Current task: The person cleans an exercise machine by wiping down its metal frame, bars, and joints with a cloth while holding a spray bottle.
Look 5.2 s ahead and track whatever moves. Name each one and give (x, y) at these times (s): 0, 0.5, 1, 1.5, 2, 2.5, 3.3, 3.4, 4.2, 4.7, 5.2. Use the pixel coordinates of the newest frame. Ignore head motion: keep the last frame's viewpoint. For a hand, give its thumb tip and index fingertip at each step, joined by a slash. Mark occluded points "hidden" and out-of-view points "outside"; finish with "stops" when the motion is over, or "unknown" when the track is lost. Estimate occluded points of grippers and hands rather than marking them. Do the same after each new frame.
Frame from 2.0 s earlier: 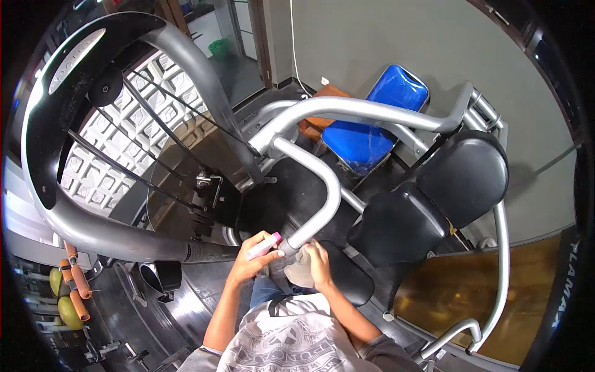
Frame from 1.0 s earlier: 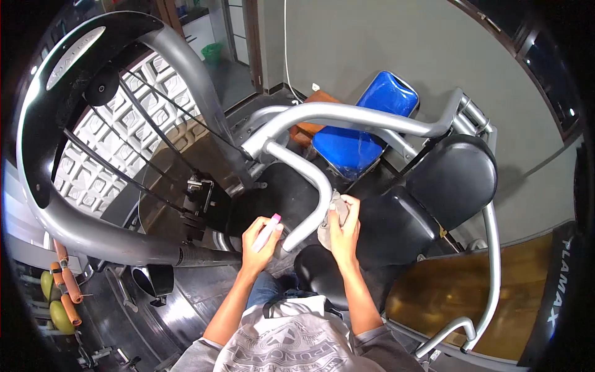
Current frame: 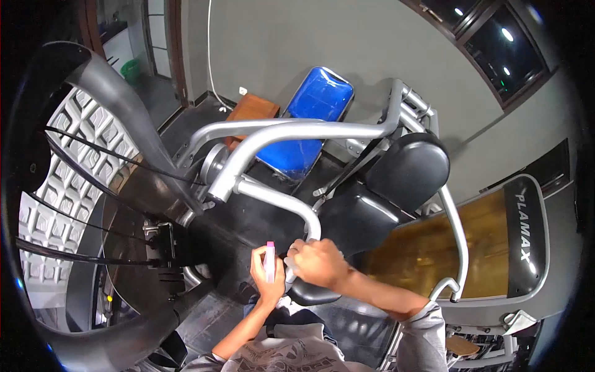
clear spray bottle with pink nozzle: (270, 262) (275, 262) (274, 264) (275, 261) (272, 262) (266, 260) (242, 212) (238, 210) (234, 207) (232, 206) (235, 213)
grey-beige cleaning cloth: (294, 264) (320, 227) (318, 248) (326, 238) (303, 217) (300, 241) (326, 211) (330, 216) (324, 215) (276, 193) (302, 200)
left hand: (276, 255)/(271, 248) (285, 256)/(276, 249) (287, 257)/(277, 250) (287, 255)/(278, 249) (284, 254)/(274, 248) (274, 252)/(267, 247) (263, 202)/(258, 191) (258, 200)/(256, 188) (254, 197)/(252, 187) (249, 196)/(249, 188) (253, 202)/(251, 195)
right hand: (297, 261)/(299, 257) (318, 232)/(318, 215) (322, 227)/(318, 219) (321, 237)/(322, 221) (305, 227)/(295, 215) (306, 244)/(296, 238) (316, 209)/(307, 197) (319, 212)/(311, 202) (310, 203)/(302, 197) (279, 202)/(272, 190) (291, 216)/(294, 213)

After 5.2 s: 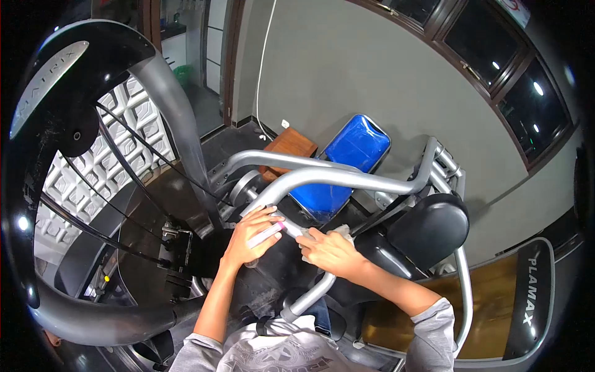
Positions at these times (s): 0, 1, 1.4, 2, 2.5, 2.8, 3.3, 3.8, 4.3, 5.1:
clear spray bottle with pink nozzle: (260, 240) (251, 239) (248, 238) (245, 238) (242, 237) (242, 238) (228, 243) (227, 247) (225, 245) (208, 266)
grey-beige cleaning cloth: (325, 242) (310, 226) (314, 234) (293, 227) (294, 212) (280, 218) (284, 240) (285, 226) (270, 207) (266, 203)
left hand: (279, 234)/(279, 227) (264, 234)/(265, 225) (264, 232)/(263, 226) (261, 232)/(263, 225) (257, 232)/(262, 225) (256, 232)/(260, 226) (237, 227)/(243, 224) (242, 223)/(241, 232) (239, 218)/(241, 229) (215, 239)/(222, 239)
right hand: (312, 254)/(315, 251) (306, 229)/(300, 215) (298, 220)/(293, 222) (282, 211)/(274, 215) (294, 218)/(292, 203) (282, 229)/(278, 214) (293, 248)/(281, 239) (286, 232)/(279, 214) (270, 210)/(266, 194) (257, 197)/(255, 192)

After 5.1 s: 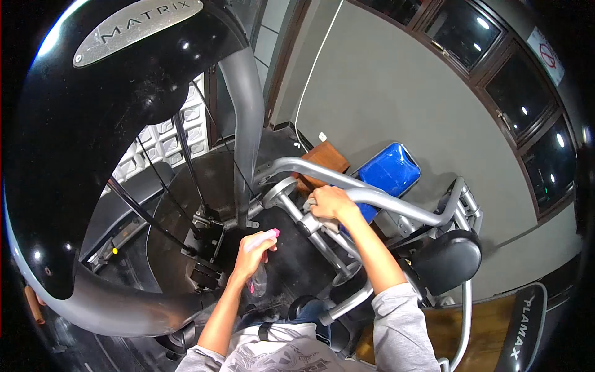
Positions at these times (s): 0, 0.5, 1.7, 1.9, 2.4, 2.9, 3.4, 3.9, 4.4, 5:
clear spray bottle with pink nozzle: (258, 262) (262, 261) (247, 266) (247, 266) (248, 269) (250, 269) (279, 229) (293, 210) (295, 211) (297, 207)
grey-beige cleaning cloth: (321, 212) (299, 224) (306, 254) (326, 261) (309, 228) (314, 225) (325, 219) (322, 212) (333, 211) (338, 218)
left hand: (273, 237)/(277, 239) (274, 237)/(279, 240) (258, 241)/(263, 244) (259, 241)/(263, 244) (258, 245)/(262, 249) (262, 248)/(265, 251) (292, 222)/(288, 224) (304, 201)/(298, 203) (308, 204)/(303, 201) (310, 203)/(304, 201)
right hand: (315, 205)/(311, 199) (301, 231)/(296, 218) (310, 252)/(305, 240) (330, 247)/(327, 237) (297, 234)/(297, 231) (326, 233)/(313, 221) (315, 210)/(313, 202) (330, 215)/(321, 205) (338, 220)/(332, 209) (331, 222)/(335, 210)

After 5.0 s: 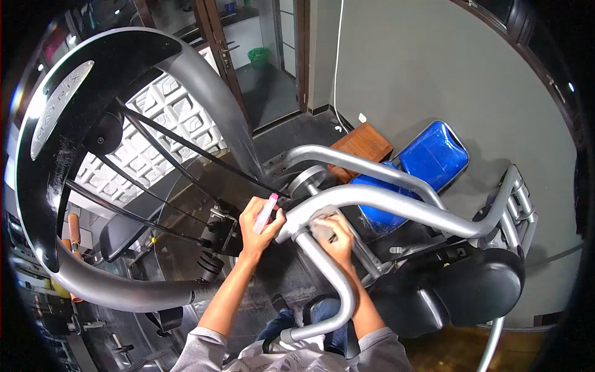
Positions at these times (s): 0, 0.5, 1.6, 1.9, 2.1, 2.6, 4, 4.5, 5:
clear spray bottle with pink nozzle: (265, 214) (265, 213) (269, 213) (268, 214) (267, 215) (269, 213) (312, 172) (327, 176) (325, 176)
grey-beige cleaning cloth: (324, 226) (327, 229) (365, 216) (322, 218) (328, 222) (326, 208) (349, 203) (367, 195) (378, 212)
left hand: (281, 210)/(275, 206) (281, 208)/(276, 204) (289, 214)/(283, 206) (288, 213)/(282, 207) (286, 213)/(280, 208) (286, 212)/(280, 204) (334, 168)/(326, 170) (347, 174)/(340, 176) (343, 173)/(335, 177)
right hand: (316, 230)/(319, 216) (327, 222)/(334, 211) (361, 224)/(355, 207) (325, 224)/(320, 207) (331, 220)/(322, 206) (306, 195)/(307, 187) (340, 195)/(332, 183) (365, 212)/(355, 192) (373, 221)/(370, 207)

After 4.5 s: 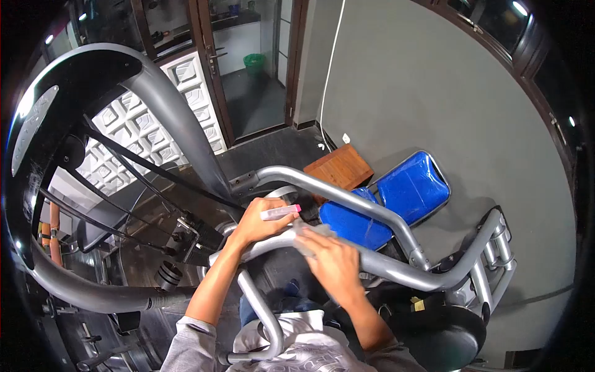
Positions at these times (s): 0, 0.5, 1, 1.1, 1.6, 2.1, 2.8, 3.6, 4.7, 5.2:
clear spray bottle with pink nozzle: (274, 214) (272, 213) (273, 215) (272, 216) (271, 218) (271, 220) (296, 216) (321, 221) (330, 221) (351, 215)
grey-beige cleaning cloth: (312, 240) (324, 257) (312, 256) (331, 262) (314, 249) (334, 242) (342, 249) (332, 263) (389, 275) (391, 270)
left hand: (296, 214)/(290, 214) (291, 213)/(284, 215) (292, 216)/(285, 217) (292, 217)/(286, 217) (290, 220)/(285, 218) (289, 224)/(287, 221) (320, 224)/(312, 218) (344, 234)/(333, 227) (349, 235)/(339, 228) (371, 222)/(358, 227)
right hand: (308, 256)/(299, 236) (319, 266)/(315, 252) (313, 263)/(308, 254) (328, 268)/(328, 258) (302, 229)/(306, 215) (314, 222)/(320, 221) (338, 245)/(342, 233) (332, 271)/(330, 253) (384, 270)/(393, 262) (385, 246)/(392, 247)

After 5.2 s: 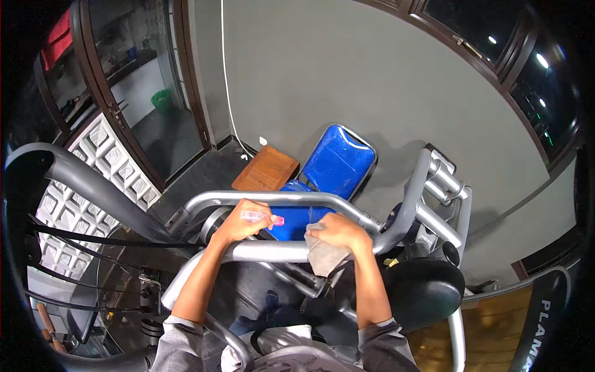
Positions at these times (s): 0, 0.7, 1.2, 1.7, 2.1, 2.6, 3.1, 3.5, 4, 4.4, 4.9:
clear spray bottle with pink nozzle: (257, 218) (257, 228) (259, 229) (258, 230) (258, 229) (263, 228) (324, 219) (323, 208) (320, 209) (318, 211) (322, 216)
grey-beige cleaning cloth: (324, 251) (336, 255) (351, 256) (326, 264) (300, 274) (326, 271) (377, 292) (383, 251) (377, 250) (359, 243) (359, 247)
left hand: (277, 217)/(269, 226) (275, 231)/(268, 233) (277, 233)/(271, 233) (277, 235)/(265, 234) (274, 235)/(264, 234) (283, 233)/(268, 234) (353, 234)/(339, 226) (341, 210)/(334, 219) (337, 210)/(327, 217) (336, 214)/(326, 218) (338, 214)/(332, 221)
right hand: (306, 232)/(317, 230) (328, 243)/(333, 233) (344, 255)/(352, 243) (324, 267)/(327, 256) (325, 264)/(331, 263) (353, 261)/(354, 263) (380, 274)/(383, 263) (373, 236)/(371, 226) (364, 236)/(360, 227) (343, 241)/(337, 232) (360, 248)/(351, 238)

